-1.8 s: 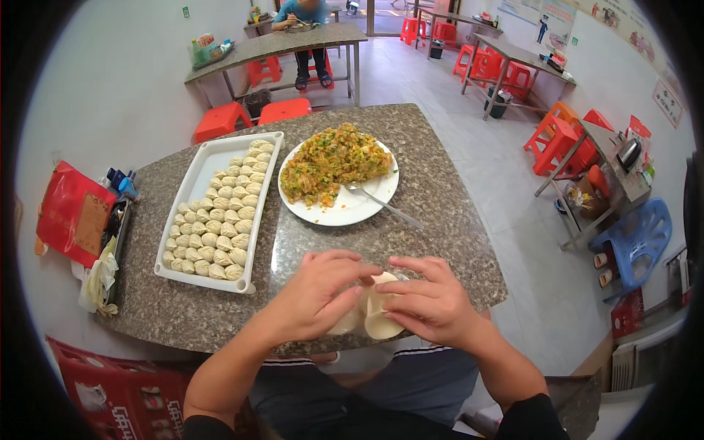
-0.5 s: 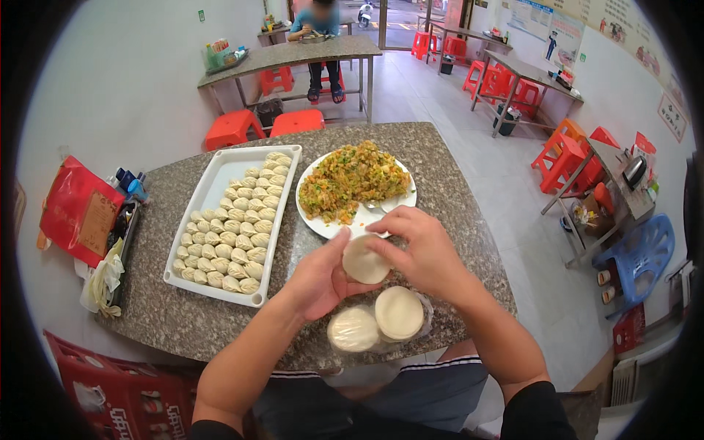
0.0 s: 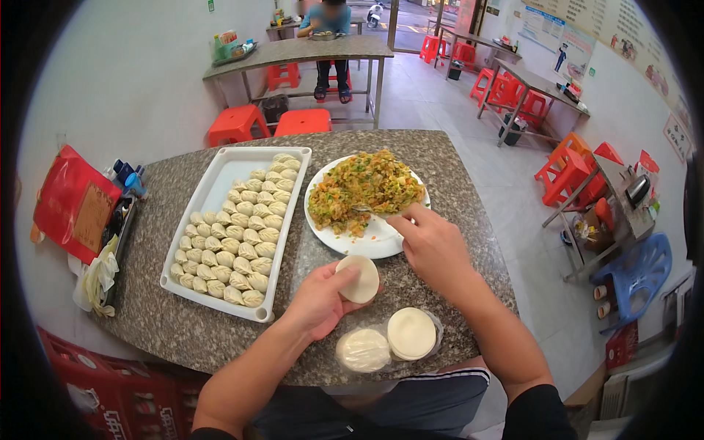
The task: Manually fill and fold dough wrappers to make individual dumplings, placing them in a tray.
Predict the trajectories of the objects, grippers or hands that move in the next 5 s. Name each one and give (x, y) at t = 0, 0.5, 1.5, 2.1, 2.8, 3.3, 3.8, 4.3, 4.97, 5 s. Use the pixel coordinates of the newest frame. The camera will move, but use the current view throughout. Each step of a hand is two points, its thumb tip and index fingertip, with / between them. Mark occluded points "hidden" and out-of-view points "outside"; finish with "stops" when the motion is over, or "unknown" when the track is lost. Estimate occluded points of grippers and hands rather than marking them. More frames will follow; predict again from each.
metal spoon: (380, 214) (387, 228) (390, 236) (361, 263) (386, 220) stops
round dough dumpling wrapper: (357, 279) (349, 267) (344, 264) (341, 267) (361, 246) (352, 242) (362, 250) stops
left hand: (355, 268)/(366, 267) (340, 264)/(350, 255) (343, 259)/(352, 251) (342, 263)/(349, 254) (375, 269)/(379, 237) (359, 250)/(349, 222) (369, 260)/(372, 240) (364, 259)/(363, 235) (364, 262)/(367, 244) (363, 262)/(366, 244)
right hand: (410, 238)/(397, 224) (411, 243)/(400, 231) (417, 253)/(403, 239) (406, 276)/(388, 264) (375, 262)/(376, 251) (376, 247)/(371, 240) (383, 241)/(375, 245) (385, 247)/(381, 245) stops

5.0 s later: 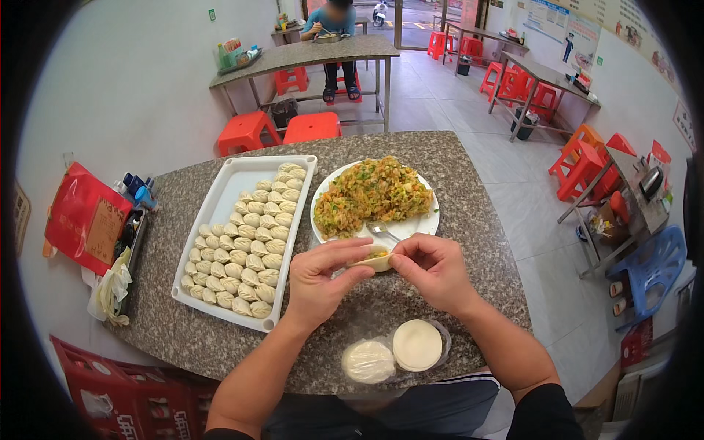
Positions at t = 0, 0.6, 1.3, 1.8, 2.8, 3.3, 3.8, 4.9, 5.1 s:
round dough dumpling wrapper: (373, 260) (377, 263) (377, 264) (379, 263) (378, 267) (382, 271) (382, 269) (376, 262) (353, 232)
left hand: (368, 272)/(370, 254) (372, 273)/(373, 258) (372, 275)/(373, 258) (371, 276)/(372, 263) (371, 276)/(374, 261) (372, 269)/(376, 259) (374, 268)/(376, 257) (354, 249)/(359, 240) (334, 240)/(334, 231)
right hand: (391, 262)/(390, 256) (392, 264)/(393, 259) (388, 268)/(389, 261) (390, 265)/(390, 256) (386, 270)/(388, 264) (391, 264)/(388, 258) (388, 266)/(388, 259) (382, 278)/(382, 251) (359, 246)/(359, 217)

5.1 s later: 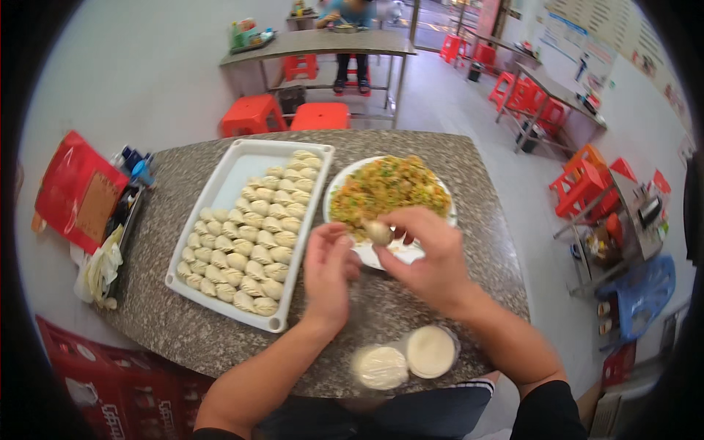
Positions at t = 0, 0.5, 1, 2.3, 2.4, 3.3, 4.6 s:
metal spoon: (408, 236) (408, 236) (408, 236) (408, 236) (408, 236) hidden (405, 255)
round dough dumpling wrapper: (378, 232) (273, 153) (279, 159) stops
round dough dumpling wrapper: hidden hidden hidden (428, 343) (427, 348) (400, 294) (393, 295)
left hand: (351, 237)/(350, 228) (375, 250)/(365, 233) (384, 250)/(374, 233) (422, 321)/(432, 304) (423, 329)/(434, 309) (407, 283)/(417, 285) (389, 288)/(402, 284)
right hand: (380, 247)/(383, 216) (280, 160)/(281, 148) (292, 158)/(291, 147) (440, 354)/(432, 339) (443, 365)/(435, 357) (425, 195)/(414, 184) (435, 277)/(423, 261)

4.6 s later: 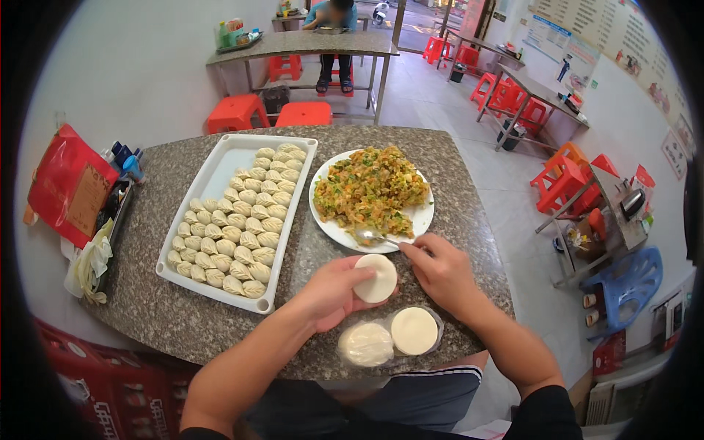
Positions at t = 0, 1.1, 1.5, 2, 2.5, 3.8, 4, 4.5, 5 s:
metal spoon: (385, 240) (379, 246) (369, 244) (388, 243) hidden (387, 223) stops
round dough dumpling wrapper: (374, 278) (359, 260) (353, 261) (344, 267) (370, 243) (370, 244) (371, 245) (376, 246) (377, 247)
left hand: (370, 271)/(382, 268) (358, 257)/(369, 247) (353, 260)/(361, 247) (344, 271)/(351, 256) (374, 257)/(382, 229) (375, 255)/(377, 236) stops
right hand: (414, 260)/(402, 244) (421, 272)/(404, 253) (411, 260)/(393, 246) (421, 264)/(407, 250) (388, 261)/(384, 249) (389, 243)/(384, 238) (389, 249)/(384, 242) (392, 242)/(385, 241) (394, 248)/(391, 244)

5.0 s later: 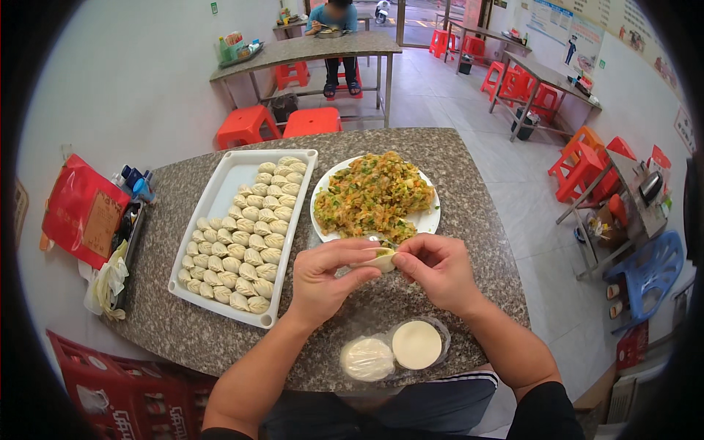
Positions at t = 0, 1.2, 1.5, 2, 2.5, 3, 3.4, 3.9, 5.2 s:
round dough dumpling wrapper: (378, 260) (381, 264) (385, 265) (385, 269) (384, 266) (386, 268) (384, 268) (384, 265) (344, 219)
left hand: (377, 274)/(376, 253) (376, 273)/(377, 257) (376, 278)/(376, 265) (374, 276)/(375, 260) (376, 275)/(378, 260) (376, 266)/(379, 257) (374, 264)/(377, 254) (375, 259)/(377, 255) (356, 256)/(339, 238)
right hand: (396, 259)/(394, 255) (395, 261)/(396, 256) (394, 263)/(391, 263) (395, 265)/(396, 259) (390, 267)/(392, 260) (394, 260)/(391, 256) (394, 265)/(395, 255) (389, 263)/(391, 253) (335, 208)/(334, 195)

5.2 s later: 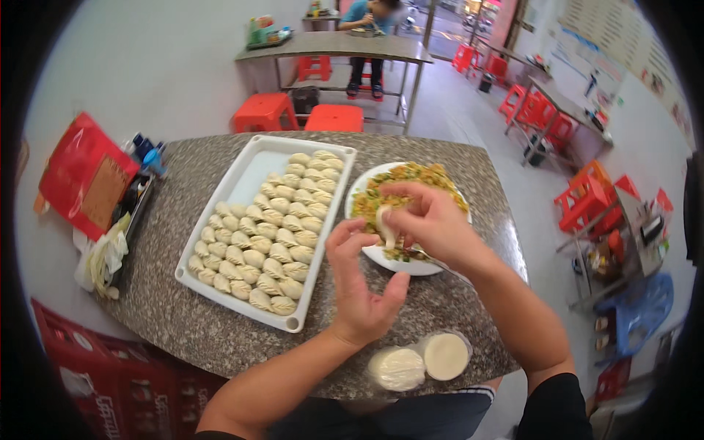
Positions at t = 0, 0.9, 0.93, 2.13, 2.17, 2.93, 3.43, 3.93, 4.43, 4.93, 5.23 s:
metal spoon: (433, 261) (433, 261) (433, 261) (431, 259) (430, 258) (416, 276) (429, 261) (428, 272) (434, 263) (430, 260) (417, 251)
round dough dumpling wrapper: (386, 225) (282, 172) stops
round dough dumpling wrapper: hidden hidden hidden (429, 296) (426, 296) (393, 274) (394, 277) (387, 277) (389, 278) (376, 287) (398, 274)
left hand: (398, 265)/(384, 246) (411, 267)/(394, 239) (410, 267)/(395, 240) (420, 278)/(438, 285) (419, 279)/(435, 283) (390, 273)/(400, 265) (394, 274)/(401, 264) (380, 270)/(391, 264) (386, 273)/(396, 265) (376, 286)/(384, 275) (393, 280)/(405, 259)
right hand: (380, 214)/(375, 199) (295, 172)/(294, 165) (299, 174)/(297, 167) (448, 277)/(449, 265) (449, 273)/(449, 259) (439, 298)/(430, 282) (450, 286)/(442, 271) (457, 303)/(446, 287) (460, 287)/(450, 273) (448, 288)/(438, 272) (425, 294)/(420, 281)

